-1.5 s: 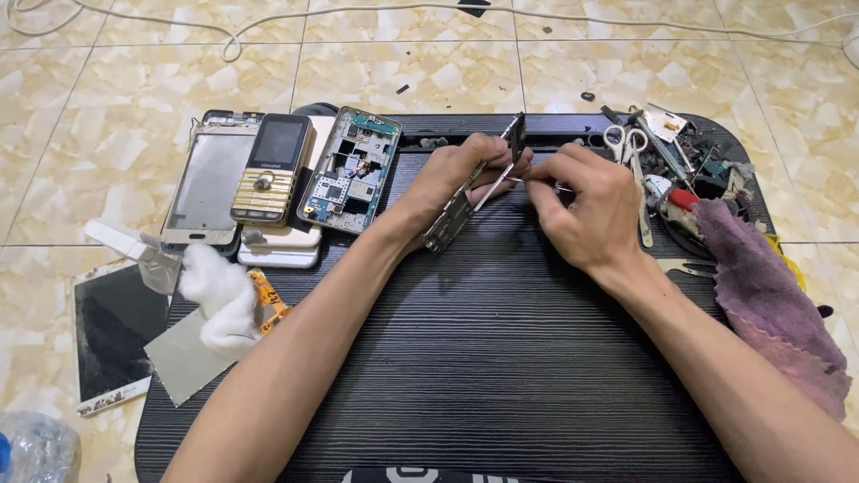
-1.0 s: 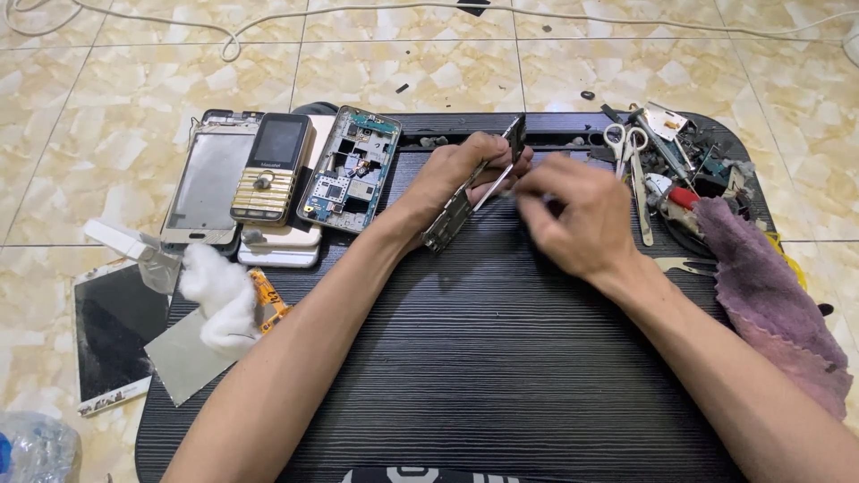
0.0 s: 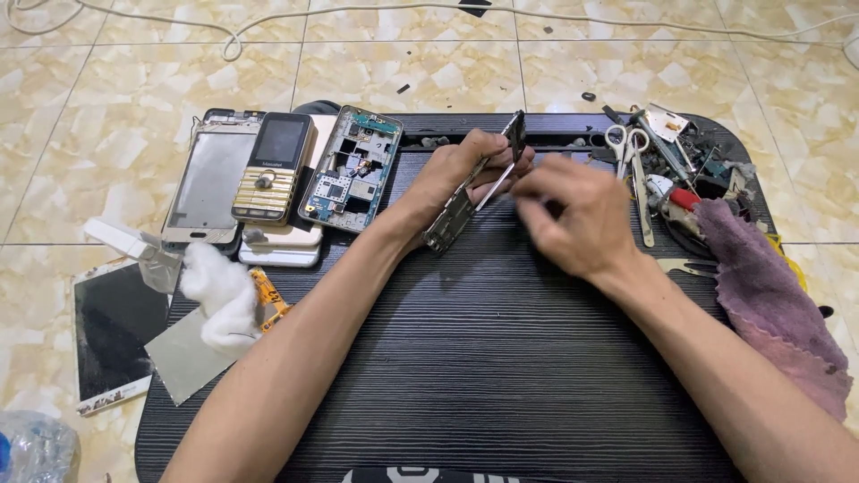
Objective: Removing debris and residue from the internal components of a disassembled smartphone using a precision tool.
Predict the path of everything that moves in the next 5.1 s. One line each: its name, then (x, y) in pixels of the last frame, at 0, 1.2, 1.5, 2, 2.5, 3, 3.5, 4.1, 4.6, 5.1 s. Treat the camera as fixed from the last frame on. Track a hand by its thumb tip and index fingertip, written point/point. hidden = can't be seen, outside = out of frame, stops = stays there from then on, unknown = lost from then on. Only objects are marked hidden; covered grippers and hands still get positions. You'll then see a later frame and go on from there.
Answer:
curved metal tweezers: (553, 204) (542, 210) (544, 201) (543, 205) (540, 214) (537, 214) (561, 183) (560, 189) (555, 197) (560, 183)
left hand: (506, 137)/(519, 162) (508, 135)/(522, 162) (511, 136)/(523, 159) (515, 135)/(519, 165) (515, 141)/(518, 169) (514, 142)/(521, 167) (515, 144)/(518, 167) (526, 153)/(524, 169) (525, 147)/(526, 174) (528, 155)/(526, 177)
right hand: (523, 193)/(518, 202) (517, 206)/(513, 214) (521, 198)/(517, 207) (518, 202)/(512, 207) (514, 208)/(508, 214) (514, 204)/(509, 214) (546, 173)/(534, 178) (541, 180)/(529, 182) (538, 188)/(523, 188) (545, 178)/(533, 173)

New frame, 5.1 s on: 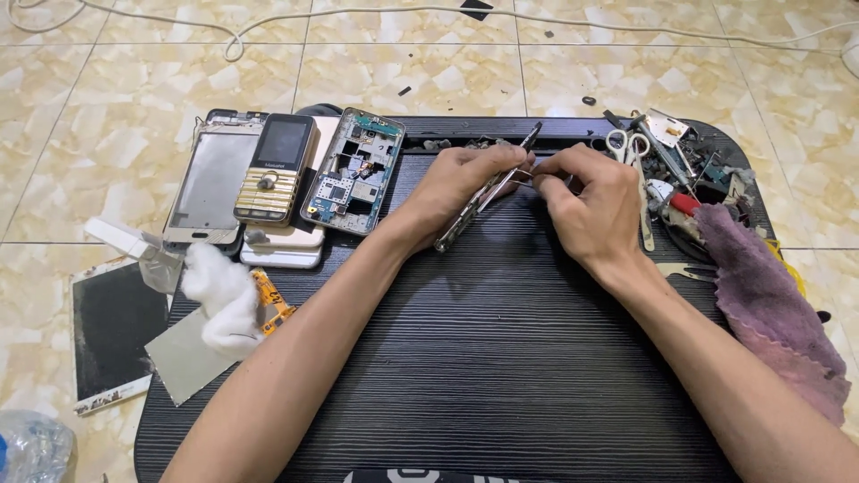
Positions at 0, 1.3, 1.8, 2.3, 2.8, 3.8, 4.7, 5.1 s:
curved metal tweezers: (562, 182) (561, 183) (553, 198) (555, 194) (550, 208) (535, 224) (541, 204) (542, 207)
left hand: (531, 154)/(528, 177) (517, 138)/(521, 157) (517, 137)/(517, 156) (514, 136)/(519, 158) (510, 139)/(515, 157) (511, 134)/(520, 160) (505, 125)/(522, 146) (510, 125)/(519, 141)
right hand: (547, 177)/(535, 172) (544, 177)/(530, 168) (537, 180)/(525, 181) (536, 181)/(523, 183) (533, 194)/(521, 202) (521, 207)/(514, 213) (515, 190)/(503, 194) (515, 195)/(503, 194)

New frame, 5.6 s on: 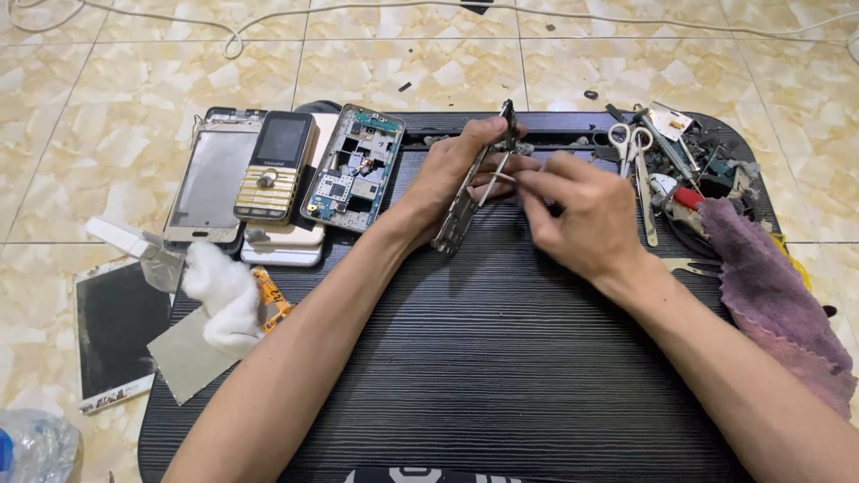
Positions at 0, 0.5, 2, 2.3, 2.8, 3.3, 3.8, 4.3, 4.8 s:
left hand: (500, 120)/(522, 132) (498, 118)/(520, 130) (501, 122)/(517, 135) (495, 118)/(515, 133) (492, 117)/(517, 132) (489, 117)/(515, 131) (485, 113)/(516, 129) stops
right hand: (523, 190)/(509, 194) (522, 195)/(513, 198) (530, 178)/(520, 180) (530, 178)/(521, 179) (529, 182)/(517, 184) stops

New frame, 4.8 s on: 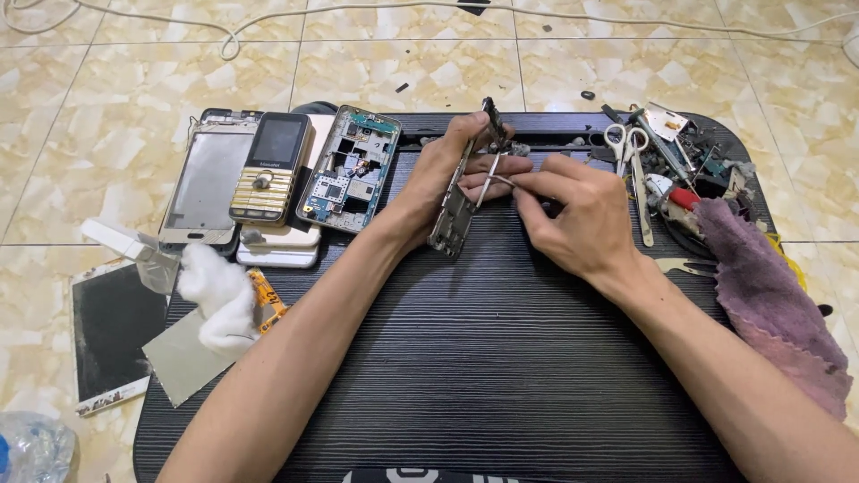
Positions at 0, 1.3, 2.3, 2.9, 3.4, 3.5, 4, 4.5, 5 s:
left hand: (479, 116)/(510, 130) (496, 114)/(519, 126) (495, 120)/(520, 135) stops

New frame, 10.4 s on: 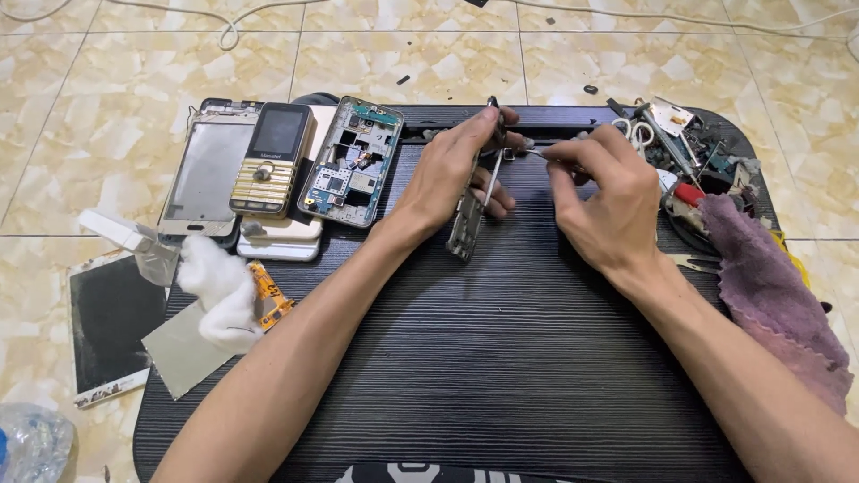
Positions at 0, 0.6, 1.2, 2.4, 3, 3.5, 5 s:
grey smartphone mid-frame: (479, 181) (473, 173) (490, 173) (464, 181) (478, 198) (486, 207) (490, 170)
curved metal tweezers: (570, 164) (590, 190) (590, 190) (590, 190) (590, 190) hidden (590, 183)
left hand: (491, 109)/(518, 122) (470, 98)/(464, 101) (451, 149)/(402, 110) (482, 165)/(455, 127) (464, 161)/(481, 145) (479, 185)/(496, 163) (475, 185)/(476, 179)
right hand: (554, 163)/(542, 157) (486, 240)/(486, 202) (534, 176)/(529, 180) (463, 251)/(479, 222) (520, 174)/(525, 158) (535, 162)/(529, 129) (573, 171)/(570, 160)

